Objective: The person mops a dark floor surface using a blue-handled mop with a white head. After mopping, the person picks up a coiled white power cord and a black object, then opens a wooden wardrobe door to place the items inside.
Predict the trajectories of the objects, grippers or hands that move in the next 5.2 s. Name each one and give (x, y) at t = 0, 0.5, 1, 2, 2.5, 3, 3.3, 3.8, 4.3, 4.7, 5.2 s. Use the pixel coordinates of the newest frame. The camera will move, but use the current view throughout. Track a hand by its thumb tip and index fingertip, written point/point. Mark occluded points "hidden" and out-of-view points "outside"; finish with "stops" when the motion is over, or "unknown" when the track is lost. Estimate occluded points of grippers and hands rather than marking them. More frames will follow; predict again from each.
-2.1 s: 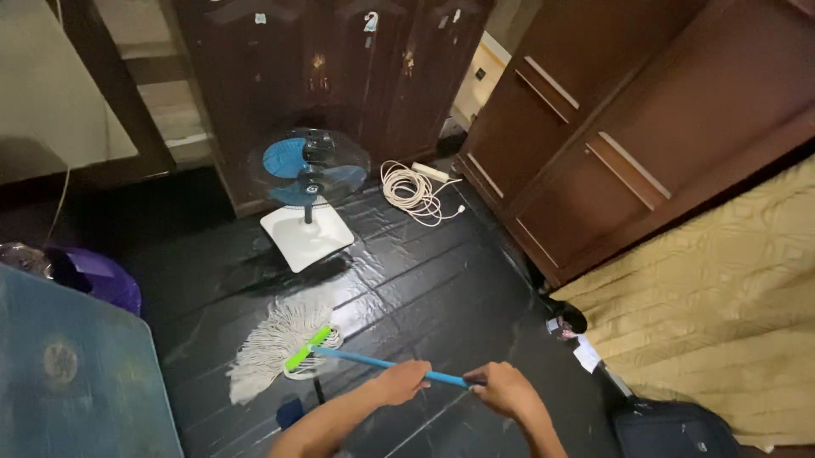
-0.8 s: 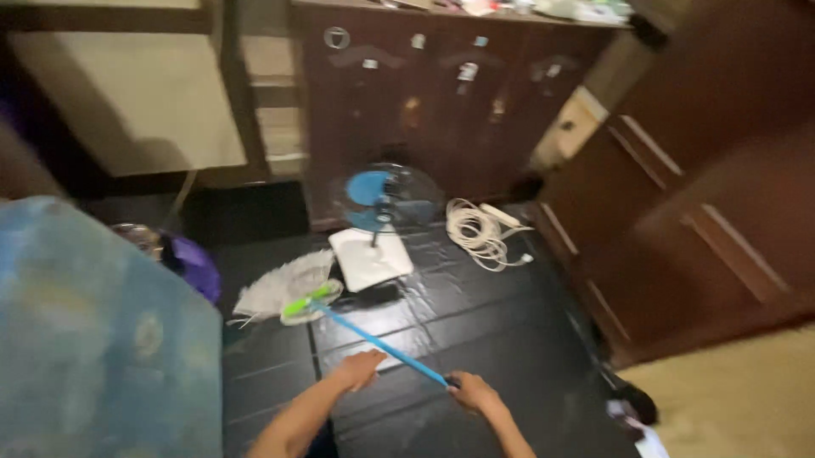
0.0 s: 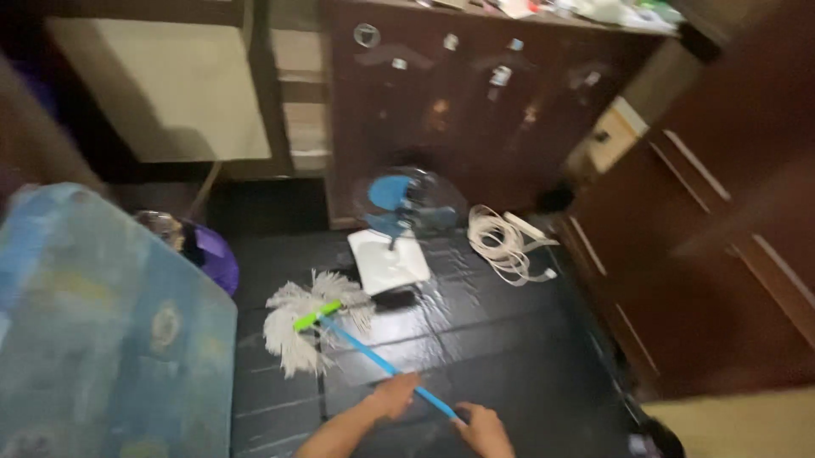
blue-handled mop with white head: (322, 319) (289, 250) (328, 313) (283, 315) (315, 343) (441, 424) (395, 401) (316, 377) (403, 416) (492, 437) (356, 422)
left hand: (413, 401)/(422, 380) (315, 362)/(315, 346) (440, 373)/(444, 344) (364, 420)/(354, 406) (396, 436)/(396, 414) (582, 428)/(575, 422) (509, 422)/(507, 415) outside (522, 428)/(515, 395) (625, 429)/(619, 423) (444, 441)/(447, 407)
right hand: (453, 422)/(454, 409) (369, 330)/(370, 328) (484, 384)/(473, 368) (413, 307)/(403, 304) (478, 401)/(463, 387) (653, 439)/(627, 423) (569, 434)/(550, 425) (452, 397)/(432, 398) (581, 415)/(565, 402) (688, 427)/(663, 415) (495, 406)/(477, 396)

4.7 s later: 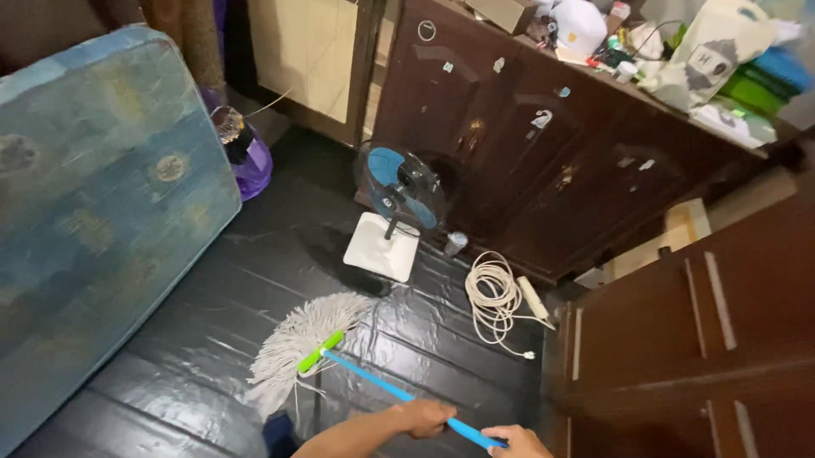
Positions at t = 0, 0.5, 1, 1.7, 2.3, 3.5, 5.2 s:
blue-handled mop with white head: (326, 354) (240, 277) (248, 274) (338, 339) (246, 233) (376, 435) (407, 385)
left hand: (445, 431)/(446, 425) (299, 346)/(320, 327) (306, 341)/(314, 338) (443, 428)/(444, 421) (245, 338)/(250, 336) outside outside
right hand: (491, 449)/(482, 434) (349, 340)/(345, 330) (382, 354)/(374, 343) (483, 452)/(479, 436) (326, 328)/(325, 324) outside outside

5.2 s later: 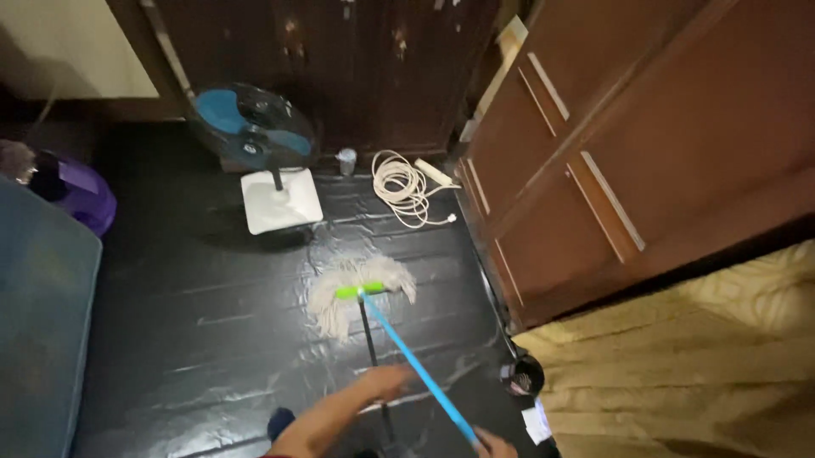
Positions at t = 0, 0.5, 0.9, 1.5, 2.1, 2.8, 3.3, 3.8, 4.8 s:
blue-handled mop with white head: (363, 295) (354, 227) (368, 321) (387, 333) (363, 236) (425, 419) (423, 334) (422, 283) (366, 286)
left hand: (406, 392)/(418, 376) (316, 368)/(330, 358) (406, 442)/(433, 415) (417, 456)/(431, 449) (299, 378)/(313, 368) outside (428, 453)/(438, 454) (380, 389)/(387, 386) (382, 376)/(398, 345)
right hand: (473, 440)/(472, 423) (413, 342)/(413, 329) outside outside (375, 357)/(379, 356) outside outside (453, 436)/(455, 429) (427, 379)/(431, 369)

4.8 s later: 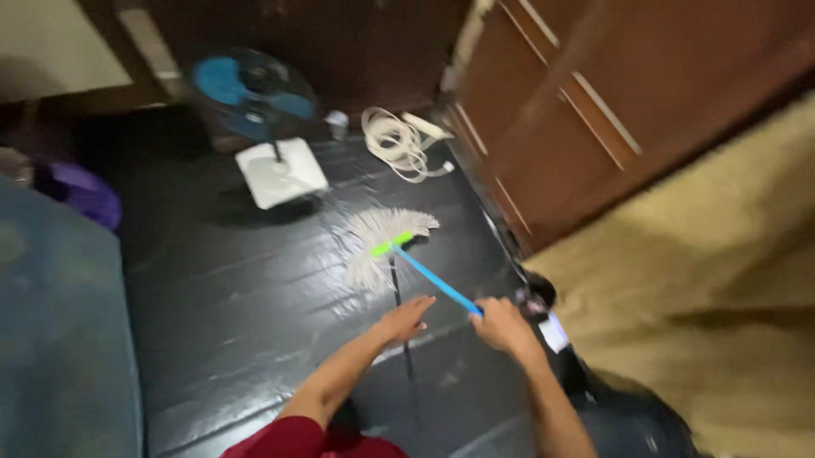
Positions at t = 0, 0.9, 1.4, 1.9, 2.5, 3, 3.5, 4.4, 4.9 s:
blue-handled mop with white head: (396, 249) (307, 228) (196, 345) outside outside outside outside hidden hidden
left hand: (427, 326)/(437, 297) (263, 196)/(259, 191) (92, 325)/(76, 324) outside outside outside outside (286, 174)/(293, 172) (322, 133)/(329, 130)
right hand: (474, 314)/(475, 307) (186, 164)/(198, 164) outside outside outside outside (24, 322)/(17, 312) (370, 189)/(367, 177) (401, 151)/(401, 141)

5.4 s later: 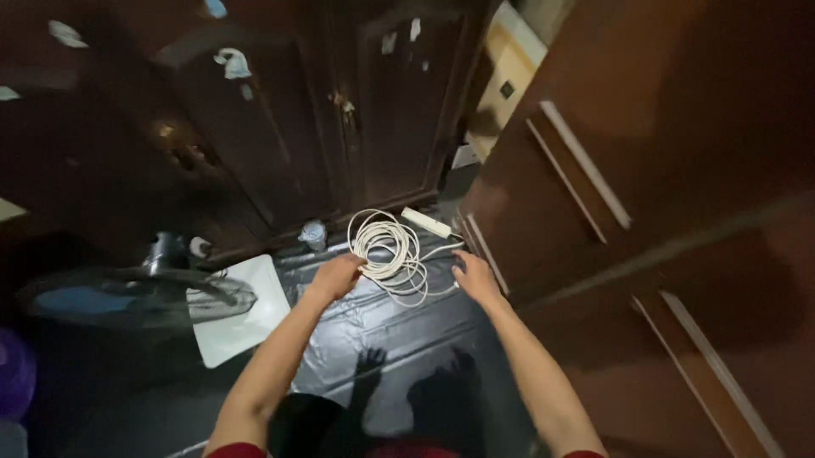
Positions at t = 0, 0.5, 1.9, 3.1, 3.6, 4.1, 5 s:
coiled white extension cord with power strip: (388, 252) (388, 252) (382, 261) (387, 271) (402, 269) (471, 274) (499, 266)
left hand: (361, 273)/(363, 265) (386, 277)/(389, 265) (390, 283)/(392, 272) (363, 270)/(353, 263) (387, 277)/(368, 271) (460, 283)/(455, 281) (427, 275)/(429, 270)
right hand: (454, 267)/(454, 252) (427, 257)/(434, 248) (432, 267)/(434, 261) (403, 269)/(430, 269) (422, 269)/(430, 265) (476, 273)/(498, 263) (513, 296)/(518, 289)

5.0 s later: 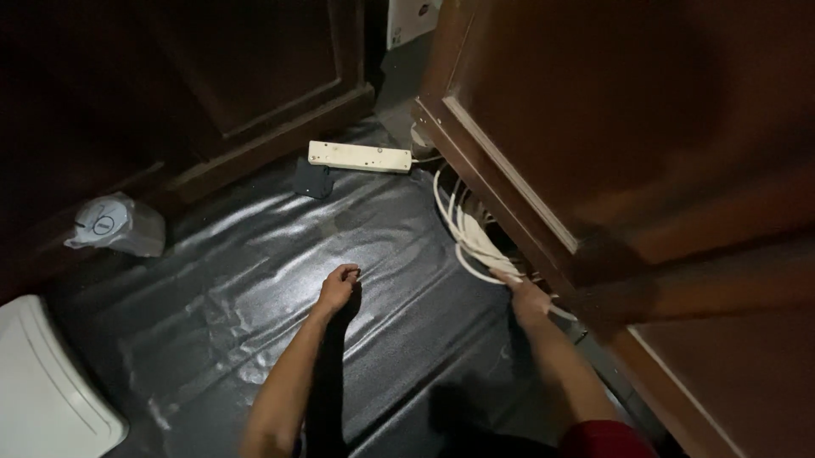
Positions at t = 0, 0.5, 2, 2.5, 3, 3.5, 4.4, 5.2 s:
coiled white extension cord with power strip: (476, 237) (463, 225) (429, 198) (462, 228) (475, 242) (477, 235) hidden hidden
small flat black object: (312, 179) (312, 179) (277, 272) (276, 271) (289, 291) (279, 257) outside outside
dark wooden wardrobe door: (267, 64) (267, 64) (267, 64) (267, 64) (267, 64) (267, 64) outside outside
left hand: (355, 275)/(358, 265) (289, 288)/(291, 261) (267, 280)/(280, 266) (288, 282)/(277, 254) (283, 292)/(275, 275) (263, 258)/(247, 244) outside outside
right hand: (509, 286)/(515, 269) (379, 195)/(377, 183) (321, 218)/(336, 205) (439, 235)/(438, 216) (456, 249)/(451, 226) (325, 229)/(318, 198) outside outside

